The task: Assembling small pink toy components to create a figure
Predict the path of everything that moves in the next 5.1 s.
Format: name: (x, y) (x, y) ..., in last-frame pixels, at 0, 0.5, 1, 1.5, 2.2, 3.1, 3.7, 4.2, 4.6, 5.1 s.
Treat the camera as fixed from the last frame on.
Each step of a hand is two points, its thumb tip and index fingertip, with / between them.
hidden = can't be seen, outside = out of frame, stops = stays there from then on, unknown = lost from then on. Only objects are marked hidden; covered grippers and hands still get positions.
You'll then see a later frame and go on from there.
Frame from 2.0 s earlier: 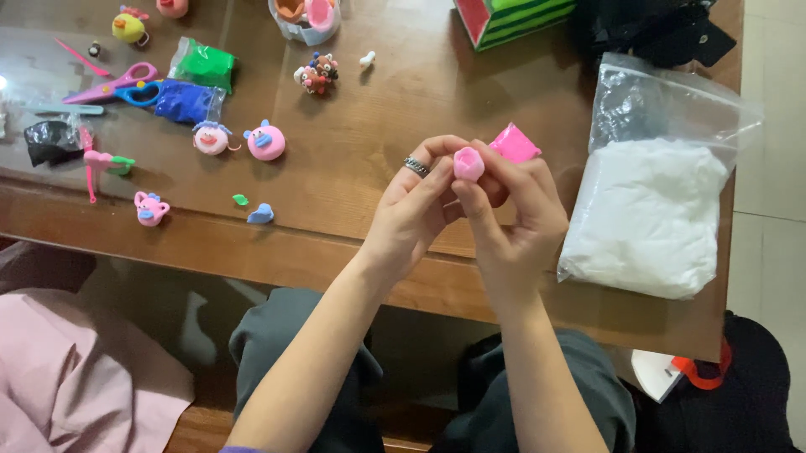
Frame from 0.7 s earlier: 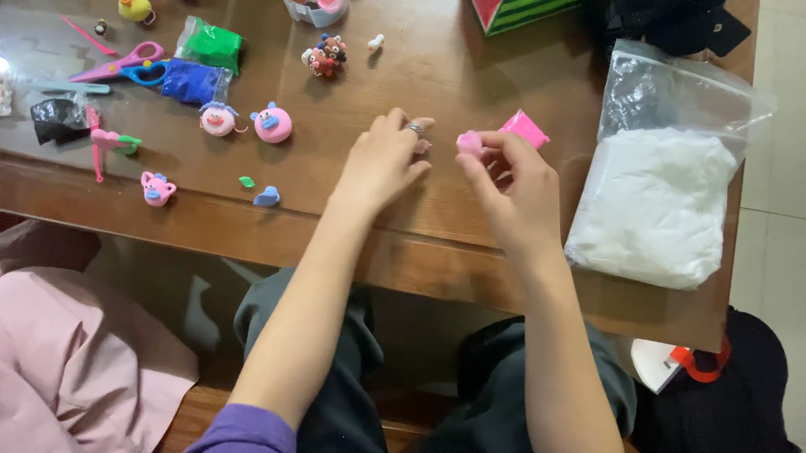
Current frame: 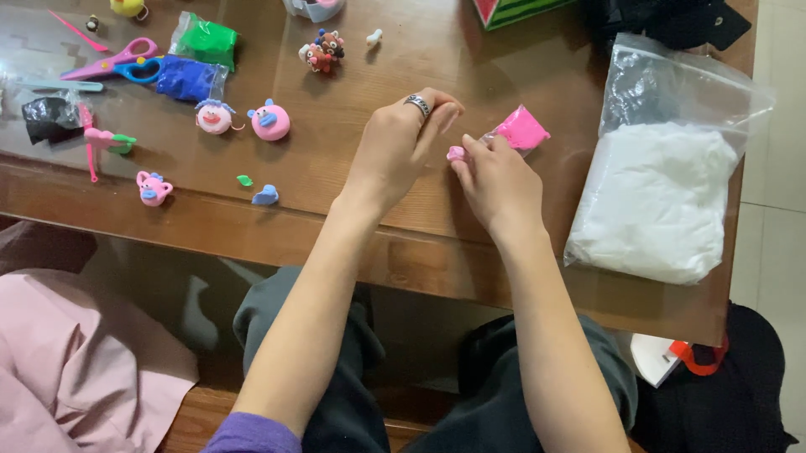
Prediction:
irregular pink clay lump: hidden hidden (465, 130) (460, 119) (454, 130) (442, 122) (434, 117) (438, 108) stops
left hand: (453, 110)/(457, 109) (456, 115)/(469, 101) (469, 144)/(482, 120) (466, 128)/(478, 112) (466, 137)/(463, 130) (423, 132)/(413, 130) (443, 122)/(454, 91) (454, 112)/(462, 91) (447, 112)/(458, 91) (447, 109)/(457, 86)
right hand: (453, 161)/(462, 141) (462, 128)/(461, 129) (484, 124)/(490, 106) (477, 124)/(470, 118) (470, 128)/(467, 127) (521, 105)/(511, 103) (517, 108)/(513, 115) (457, 124)/(455, 118) (474, 123)/(468, 106) (486, 118)/(486, 95)

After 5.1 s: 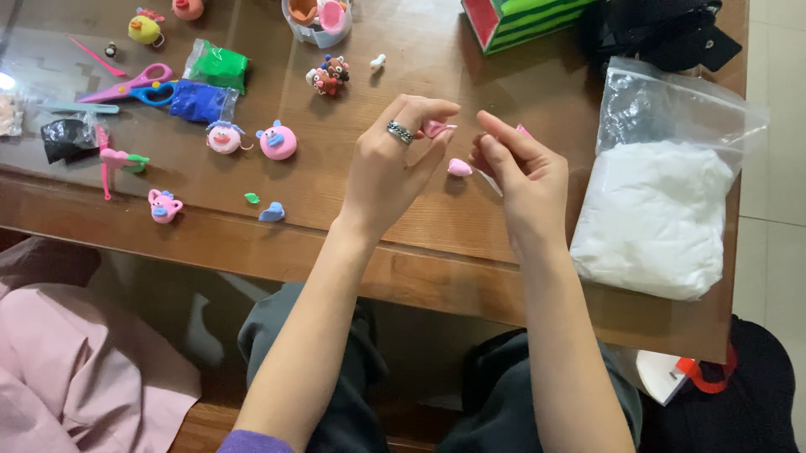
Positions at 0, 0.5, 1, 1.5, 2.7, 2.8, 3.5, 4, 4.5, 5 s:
irregular pink clay lump: (435, 128) (435, 128) (438, 131) (450, 143) (424, 154) (424, 154) (424, 154) (424, 154) hidden hidden
small pink clay petal: hidden hidden hidden hidden hidden hidden hidden (464, 138) (464, 153) (463, 166)
left hand: (448, 131)/(457, 111) (448, 132)/(457, 112) (450, 133)/(460, 114) (458, 144)/(471, 129) (437, 158)/(442, 127) (465, 160)/(471, 121) (465, 131)/(454, 136) (477, 141)/(461, 136) (471, 141)/(470, 134) (396, 109)/(437, 72)
right hand: (486, 139)/(486, 117) (473, 146)/(476, 137) (501, 126)/(487, 155) (462, 142)/(463, 130) (571, 122)/(537, 147) (522, 122)/(518, 132) (485, 138)/(449, 154) (489, 131)/(452, 151) (485, 134)/(460, 151) (444, 163)/(443, 156)

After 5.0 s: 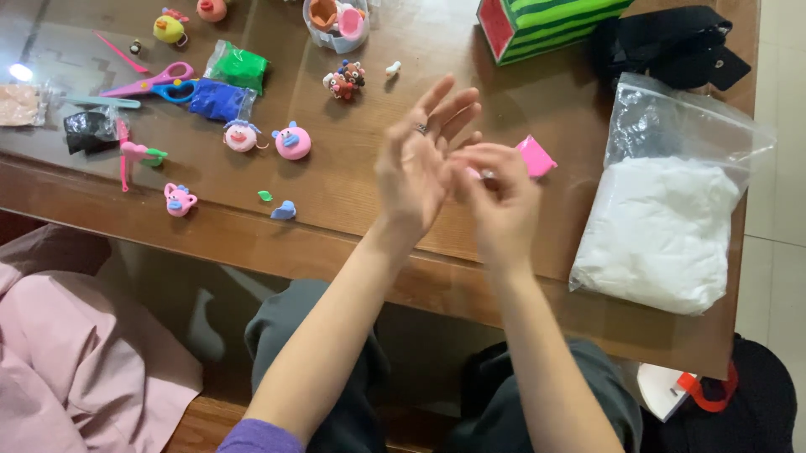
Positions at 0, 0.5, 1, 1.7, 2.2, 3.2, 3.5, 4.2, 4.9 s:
small pink clay petal: (474, 172) (438, 177) (401, 183) (405, 183) (408, 183) (505, 160) (498, 158) stops
left hand: (411, 114)/(452, 80) (331, 104)/(419, 59) (325, 102)/(416, 56) (326, 98)/(423, 55) (334, 100)/(427, 57) (498, 168)/(510, 157) (487, 163)/(495, 163) (485, 168)/(489, 167) (487, 167)/(496, 164)
right hand: (455, 168)/(454, 162) (400, 225)/(400, 171) (405, 222)/(395, 179) (404, 220)/(394, 183) (406, 192)/(404, 172) (512, 159)/(505, 142) (502, 161)/(499, 147) (495, 163)/(498, 146) (503, 160)/(500, 143)

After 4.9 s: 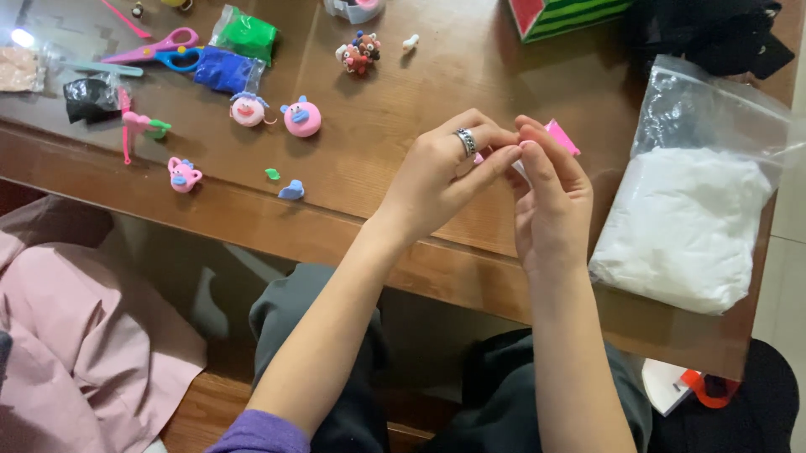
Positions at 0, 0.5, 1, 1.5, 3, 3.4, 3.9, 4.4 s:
left hand: (513, 152)/(522, 150) (515, 167)/(517, 158) (511, 159)/(513, 155) (511, 152)/(517, 147) (517, 163)/(511, 161) (510, 155)/(508, 158) (511, 156)/(507, 153) (511, 152)/(513, 153)
right hand: (528, 146)/(525, 127) (530, 148)/(528, 138) (523, 149)/(526, 136) (526, 146)/(524, 134) (530, 150)/(527, 145) (521, 146)/(522, 140) (522, 144)/(523, 135) (525, 143)/(523, 133)

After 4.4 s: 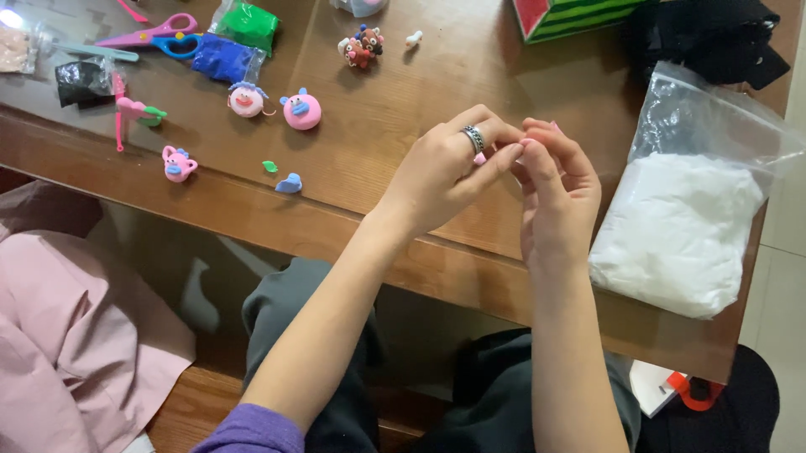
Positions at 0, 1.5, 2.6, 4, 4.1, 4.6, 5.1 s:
left hand: (515, 152)/(517, 153) (521, 147)/(527, 146) (528, 154)/(529, 152) (524, 149)/(533, 146) (525, 153)/(534, 148) (528, 156)/(534, 150) (531, 164)/(545, 155)
right hand: (529, 143)/(527, 133) (524, 151)/(530, 126) (534, 143)/(530, 127) (531, 142)/(533, 137) (532, 142)/(533, 138) (532, 142)/(537, 131) (542, 138)/(551, 122)

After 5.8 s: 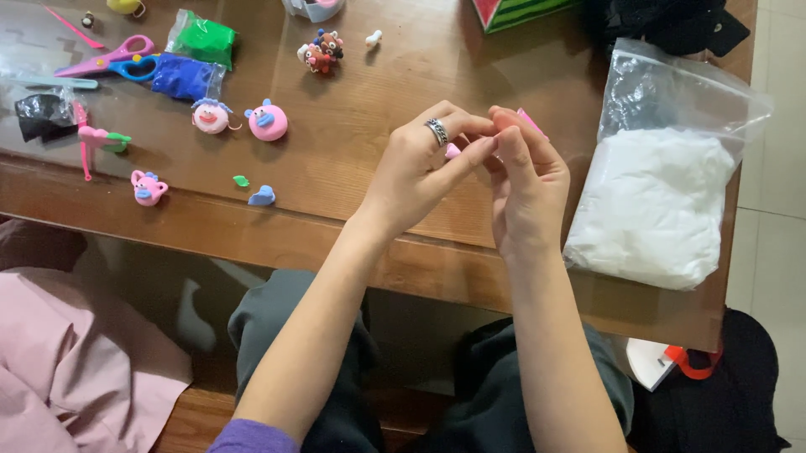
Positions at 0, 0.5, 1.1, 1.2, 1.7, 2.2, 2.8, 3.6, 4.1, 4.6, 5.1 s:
left hand: (490, 143)/(498, 134) (484, 144)/(480, 146) (484, 144)/(488, 145) (483, 145)/(492, 142) (481, 144)/(481, 147) (472, 143)/(471, 156) (475, 139)/(476, 147) (483, 142)/(491, 132) (478, 141)/(476, 135) (473, 113)/(481, 102) (457, 108)/(451, 67)
right hand: (506, 129)/(498, 114) (489, 137)/(492, 130) (495, 134)/(494, 129) (500, 134)/(496, 130) (513, 130)/(498, 118) (511, 139)/(486, 127) (483, 139)/(483, 135) (491, 132)/(493, 123) (489, 134)/(490, 136) (516, 129)/(497, 118) (497, 137)/(478, 129)

